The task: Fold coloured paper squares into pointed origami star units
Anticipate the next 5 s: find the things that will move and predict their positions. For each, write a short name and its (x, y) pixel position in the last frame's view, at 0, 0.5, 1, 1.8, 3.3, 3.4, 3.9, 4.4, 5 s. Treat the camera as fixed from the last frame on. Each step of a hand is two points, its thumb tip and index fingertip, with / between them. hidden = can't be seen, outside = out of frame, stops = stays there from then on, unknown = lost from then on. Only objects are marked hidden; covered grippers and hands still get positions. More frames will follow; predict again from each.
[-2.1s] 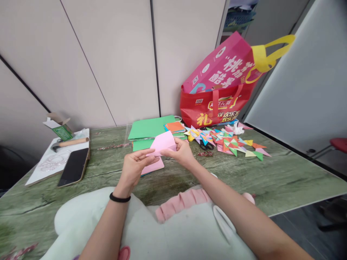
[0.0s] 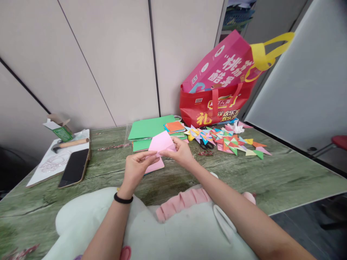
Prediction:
pink origami paper: (162, 143) (162, 144) (161, 145) (161, 146) (162, 148) (163, 146) (163, 146) (163, 147) (159, 156)
left hand: (158, 157)/(157, 153) (158, 156)/(158, 153) (157, 156)/(155, 151) (158, 157)/(157, 151) (157, 160)/(154, 143) (157, 159)/(150, 140) (157, 157)/(152, 143) (156, 157)/(155, 154) (154, 155)/(154, 153)
right hand: (161, 153)/(163, 142) (159, 157)/(164, 138) (160, 152)/(163, 145) (162, 158)/(163, 144) (162, 155)/(166, 138) (162, 154)/(167, 138) (163, 154)/(166, 140) (162, 154)/(164, 142) (160, 154)/(157, 155)

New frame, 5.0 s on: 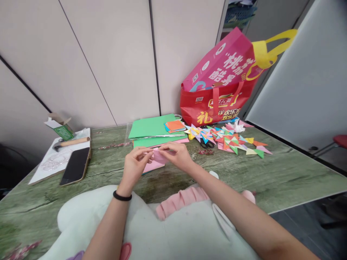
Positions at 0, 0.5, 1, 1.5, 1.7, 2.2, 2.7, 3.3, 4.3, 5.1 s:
pink origami paper: (159, 155) (160, 164) (161, 167) (162, 167) (162, 167) (161, 154) (162, 145) (159, 158) (158, 162) (156, 165)
left hand: (155, 154)/(155, 151) (157, 154)/(158, 155) (158, 157)/(159, 158) (159, 157)/(161, 159) (158, 155)/(159, 158) (160, 156)/(161, 155) (158, 154)/(159, 146) (153, 151)/(151, 145) (156, 152)/(156, 152) (158, 155)/(155, 155)
right hand: (160, 152)/(157, 153) (159, 151)/(158, 152) (158, 153)/(159, 154) (160, 154)/(161, 156) (158, 153)/(159, 154) (164, 151)/(162, 153) (158, 156)/(157, 155) (159, 154)/(157, 146) (159, 152)/(157, 155) (158, 159)/(158, 156)

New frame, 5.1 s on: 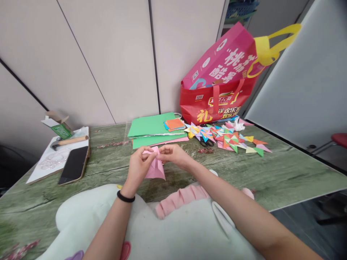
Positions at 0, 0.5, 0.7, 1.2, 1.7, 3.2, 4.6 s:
left hand: (158, 154)/(155, 154) (157, 156)/(154, 154) (157, 155)/(155, 154) (159, 157)/(156, 155) (160, 158)/(157, 155) (160, 160)/(155, 158) (161, 162)/(156, 158)
right hand: (157, 158)/(157, 155) (159, 151)/(157, 150) (159, 154)/(158, 151) (159, 157)/(159, 153) (158, 157)/(159, 155) (159, 165)/(158, 156) (158, 153)/(159, 155)

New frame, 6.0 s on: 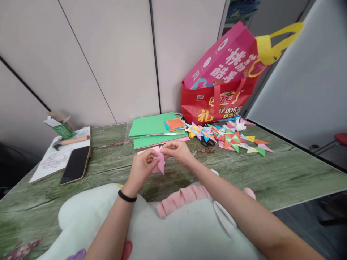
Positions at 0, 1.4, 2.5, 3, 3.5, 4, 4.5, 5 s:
left hand: (161, 160)/(159, 158) (163, 159)/(158, 156) (161, 158)/(155, 149) (160, 158)/(156, 155) (159, 157)/(157, 160) (162, 159)/(159, 164) stops
right hand: (161, 151)/(163, 149) (161, 153)/(163, 148) (159, 162)/(158, 149) (160, 158)/(160, 149) (159, 157)/(160, 152) (160, 152)/(160, 150) (159, 150)/(162, 151) (159, 150)/(161, 153)

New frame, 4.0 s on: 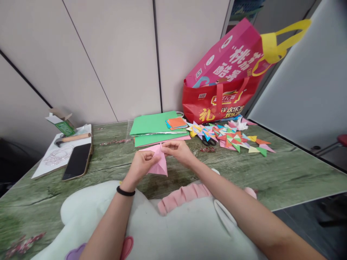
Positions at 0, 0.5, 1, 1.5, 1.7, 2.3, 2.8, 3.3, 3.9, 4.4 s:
pink origami paper: (159, 161) (161, 161) (162, 162) (159, 160) (159, 159) (156, 157) (153, 155) (150, 154) (154, 156) (156, 157)
left hand: (163, 157)/(160, 162) (164, 157)/(161, 162) (167, 158)/(162, 163) (163, 156)/(160, 160) (163, 156)/(160, 159) (159, 153)/(155, 155) (155, 149)/(152, 152) (151, 147)/(147, 150) (156, 152)/(154, 153) (160, 155)/(157, 157)
right hand: (161, 150)/(161, 148) (160, 148)/(163, 149) (160, 148)/(162, 151) (159, 154)/(161, 153) (159, 153)/(161, 151) (158, 154)/(160, 156) (157, 153)/(165, 160) (156, 156)/(163, 161) (161, 156)/(159, 151) (161, 159)/(160, 157)

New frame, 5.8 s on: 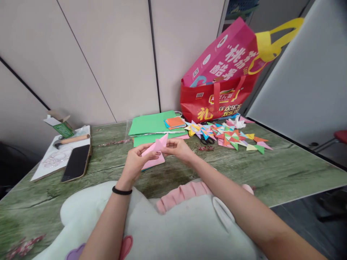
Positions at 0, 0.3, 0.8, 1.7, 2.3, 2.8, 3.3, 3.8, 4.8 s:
pink origami paper: (157, 146) (157, 147) (158, 146) (158, 150) (157, 153) (156, 152) (158, 152) (156, 155) (155, 152)
left hand: (158, 151)/(157, 145) (159, 153)/(157, 146) (160, 154)/(159, 147) (160, 155)/(159, 152) (162, 154)/(162, 157) (159, 152)/(161, 154) (158, 153)/(158, 160) (153, 146)/(155, 156) (157, 151)/(155, 149)
right hand: (160, 150)/(160, 148) (159, 151)/(159, 148) (160, 150)/(160, 148) (159, 156)/(161, 153) (160, 159)/(163, 158) (161, 154)/(160, 154) (160, 159)/(160, 156) (160, 158)/(161, 157) (161, 149)/(159, 150)

